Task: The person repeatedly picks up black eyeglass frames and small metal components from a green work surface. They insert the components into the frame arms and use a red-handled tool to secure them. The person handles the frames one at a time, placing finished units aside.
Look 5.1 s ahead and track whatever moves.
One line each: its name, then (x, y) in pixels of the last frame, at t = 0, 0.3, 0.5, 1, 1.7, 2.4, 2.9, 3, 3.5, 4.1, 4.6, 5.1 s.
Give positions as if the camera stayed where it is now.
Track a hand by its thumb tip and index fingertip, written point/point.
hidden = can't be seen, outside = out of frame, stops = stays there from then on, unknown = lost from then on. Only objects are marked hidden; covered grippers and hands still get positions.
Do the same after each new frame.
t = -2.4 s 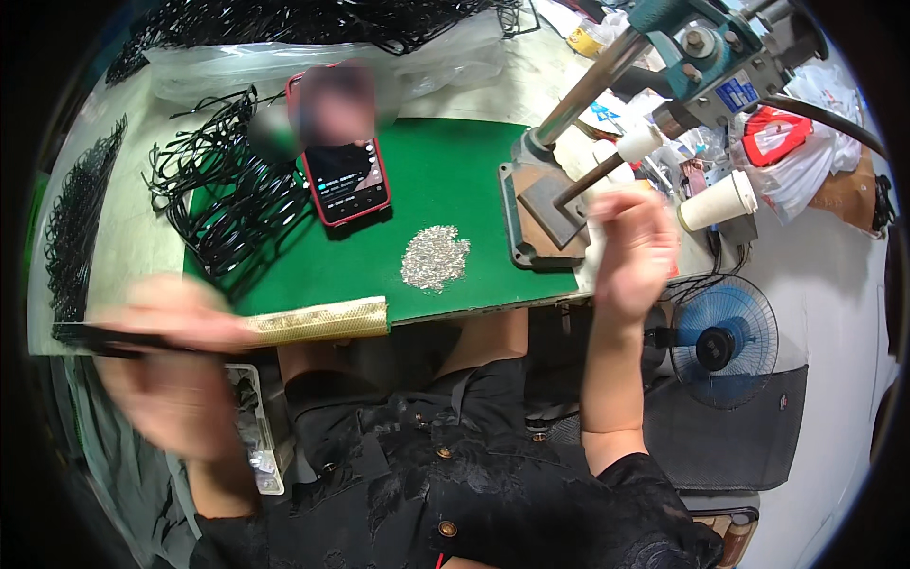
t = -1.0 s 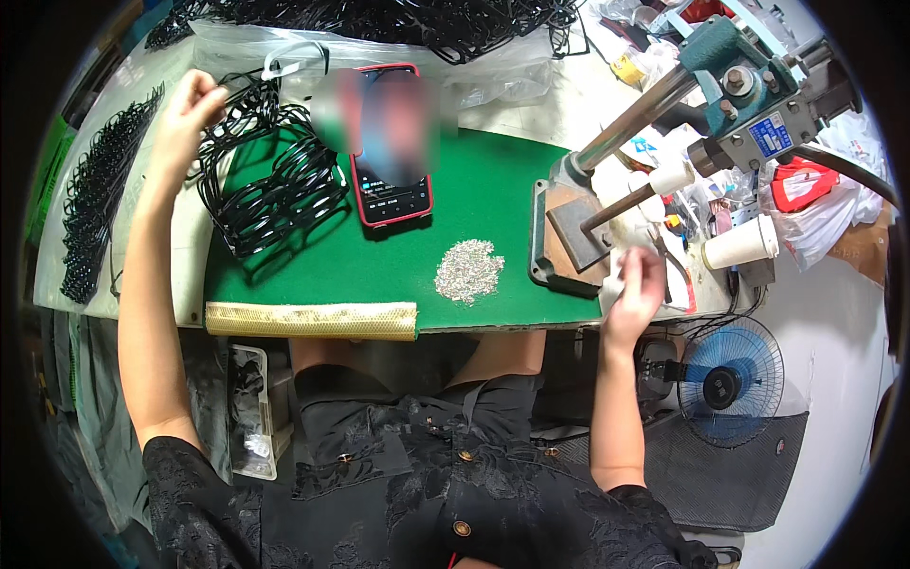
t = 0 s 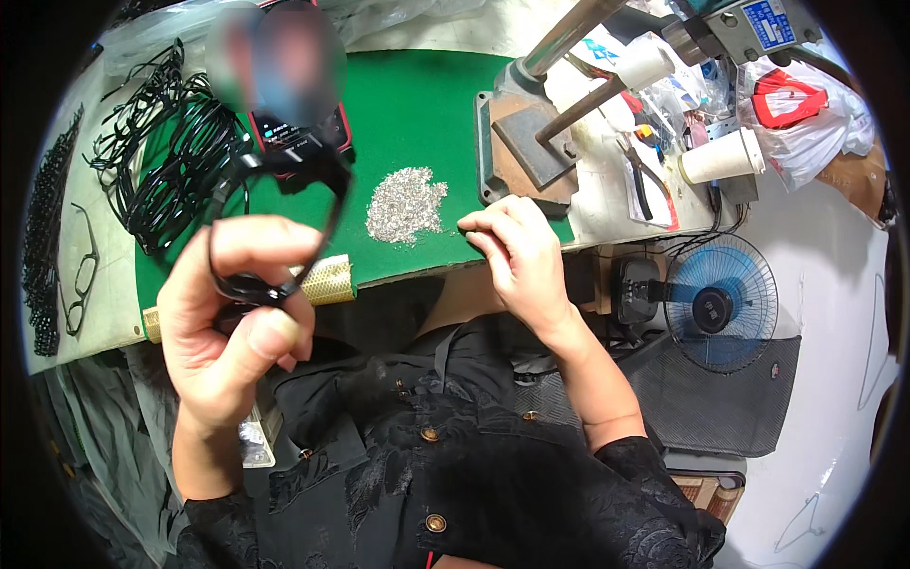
black eyeglass frame: (273, 235) (269, 246) (273, 254) (294, 257) (307, 263) (360, 252) (393, 244) (434, 247) (505, 299) (505, 310) (495, 316) (494, 310)
left hand: (283, 320)/(286, 220) (291, 290)/(285, 197) (289, 287)/(258, 178) (316, 266)/(272, 157) (326, 271)/(326, 189) (381, 283)/(378, 183) (411, 293)/(414, 181) (453, 309)/(457, 196) (508, 353)/(510, 262) (505, 366)/(517, 288) (508, 373)/(524, 287) (509, 366)/(524, 280)
right hand: (480, 236)/(477, 225) (469, 231)/(475, 225) (472, 224)/(479, 219) (475, 233)/(474, 225) (467, 243)/(475, 237) (465, 241)/(477, 235) (468, 233)/(478, 229) (488, 207)/(494, 213) (548, 233)/(541, 222) (552, 245)/(550, 237) (557, 249)/(540, 241) (554, 244)/(541, 238)

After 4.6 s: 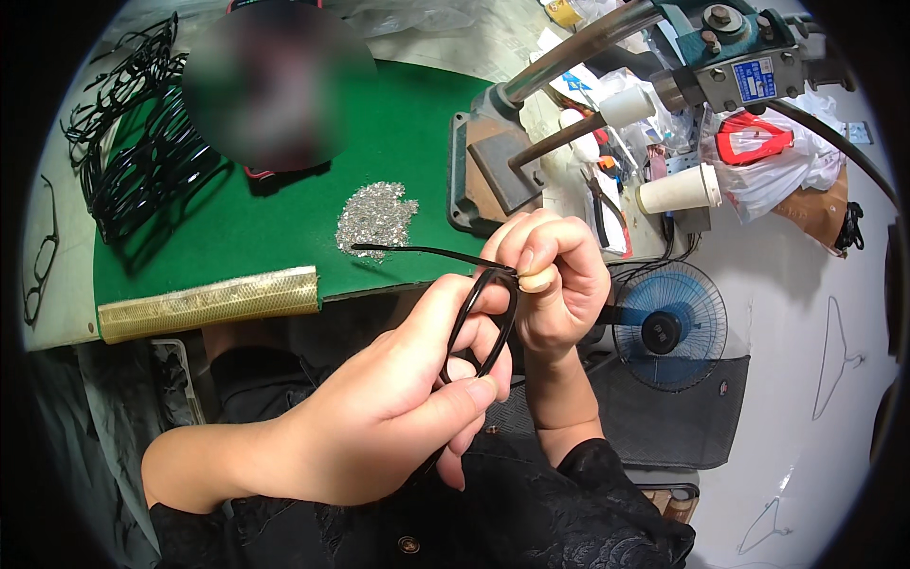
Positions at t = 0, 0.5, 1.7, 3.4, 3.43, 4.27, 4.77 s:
black eyeglass frame: (476, 334) (476, 328) (479, 331) (611, 163) (610, 165) (634, 174) (624, 163)
press lever with red knob: (835, 138) (835, 138) (835, 138) (835, 138) (835, 138) (823, 146) (817, 150)
left hand: (491, 390)/(503, 307) (494, 382)/(504, 300) (497, 383)/(508, 306) (658, 131)/(636, 108) (658, 131)/(636, 109) (660, 139)/(650, 130) (656, 134)/(643, 121)
right hand: (542, 272)/(520, 264) (539, 267)/(521, 260) (546, 284)/(527, 265) (596, 212)/(593, 205) (598, 213)/(593, 205) unknown

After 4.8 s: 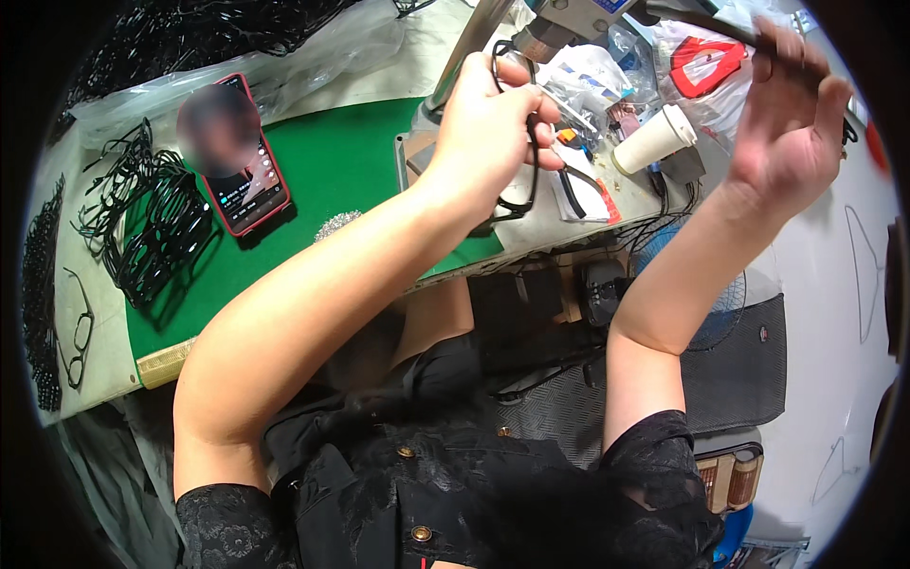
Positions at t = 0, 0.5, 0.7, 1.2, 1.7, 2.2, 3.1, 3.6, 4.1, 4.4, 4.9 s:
black eyeglass frame: (525, 131) (429, 164) (414, 185) (219, 286) (141, 373) (159, 336) (250, 311) (282, 295) (319, 251) (421, 291) (431, 296)
press lever with red knob: (746, 37) outside stops
left hand: (543, 91)/(530, 84) (432, 203)/(426, 188) (408, 223)/(404, 207) (229, 344)/(229, 244) (87, 314)/(93, 270) (158, 363)/(170, 342) (254, 326)/(255, 268) (279, 323)/(291, 259) (330, 290)/(344, 216) (426, 336)/(433, 263) (429, 341)/(438, 275)

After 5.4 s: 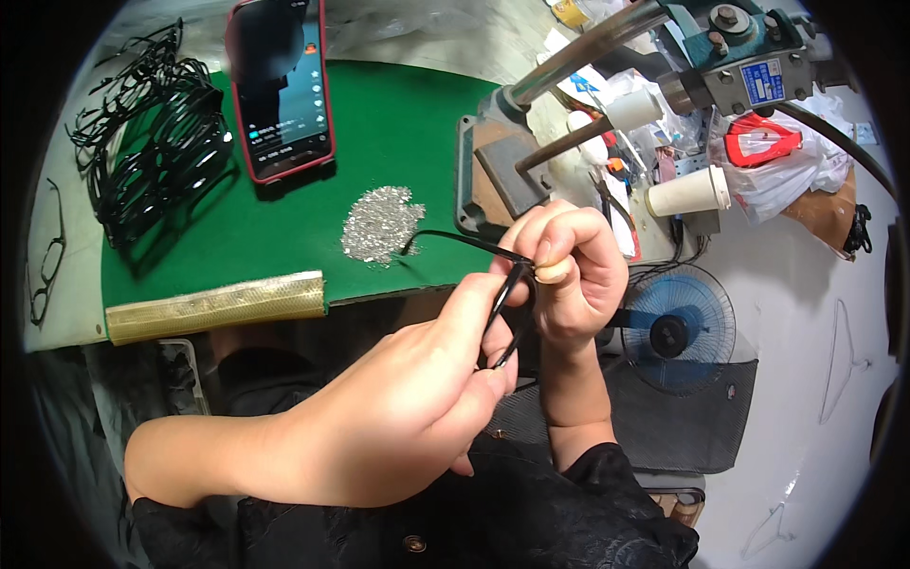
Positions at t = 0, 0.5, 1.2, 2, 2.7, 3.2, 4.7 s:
black eyeglass frame: (508, 324) (499, 323) (501, 318) (508, 310) (505, 302) (498, 292) (376, 248)
left hand: (501, 377)/(517, 304) (507, 384)/(525, 299) (519, 373)/(530, 291) (517, 365)/(530, 281) (517, 348)/(531, 271) (507, 342)/(515, 254) (408, 287)/(409, 194)
right hand: (552, 254)/(546, 254) (545, 250)/(535, 246) (558, 256)/(550, 250) (523, 256)/(550, 240) (514, 238)/(539, 231) (497, 242)/(532, 227) (429, 260)/(440, 255)

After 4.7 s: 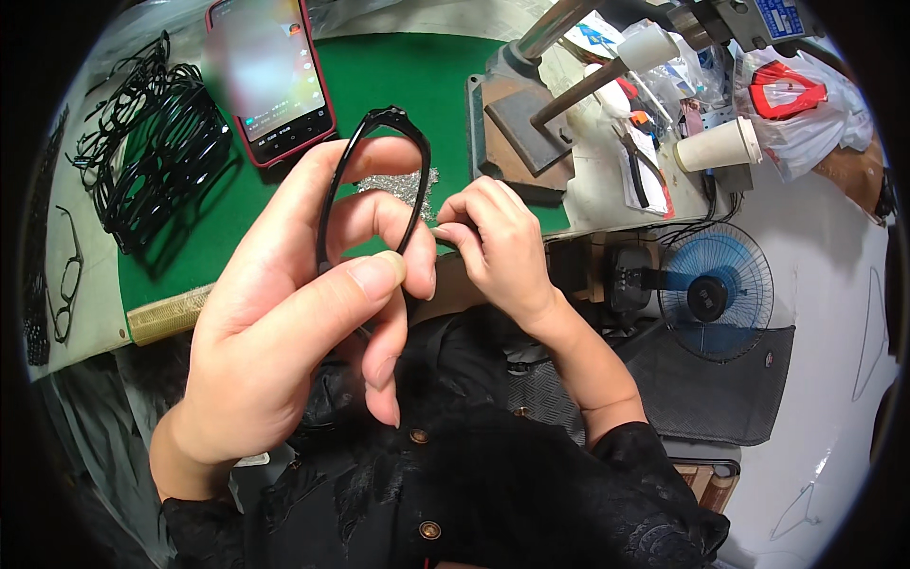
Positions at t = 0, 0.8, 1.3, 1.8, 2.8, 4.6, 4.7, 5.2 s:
black eyeglass frame: (363, 213) (387, 218) (442, 232) (510, 269) (554, 213) (676, 126) (671, 129) (635, 71)
left hand: (392, 251)/(401, 154) (413, 259)/(427, 159) (471, 286)/(481, 187) (520, 324)/(535, 231) (585, 254)/(583, 197) (688, 97)/(682, 92) (685, 100)/(677, 94) (661, 99)/(646, 88)
right hand: (446, 226)/(457, 220) (438, 225)/(452, 215) (483, 187)/(493, 189) (565, 202)/(558, 188) (592, 145)/(611, 139) unknown

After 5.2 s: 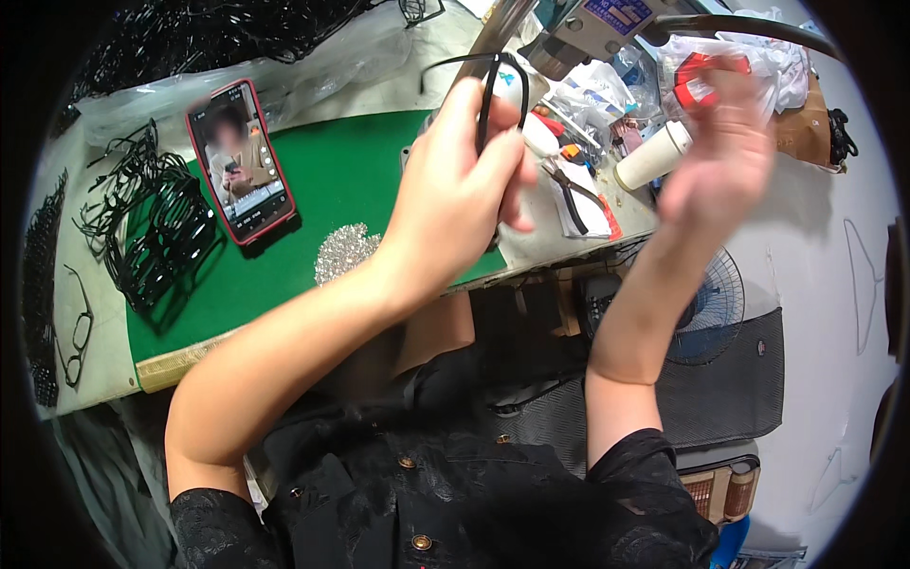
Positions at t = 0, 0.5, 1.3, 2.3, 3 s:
black eyeglass frame: (499, 121) (482, 159) (221, 271) (431, 306) (437, 314)
left hand: (523, 137)/(515, 131) (478, 193)/(480, 174) (241, 290)/(237, 244) (436, 356)/(440, 264) (437, 361)/(446, 273)
right hand: (727, 84)/(714, 62) (516, 109)/(487, 119) (413, 274)/(412, 266) (448, 245)/(460, 240) (437, 261)/(457, 245)

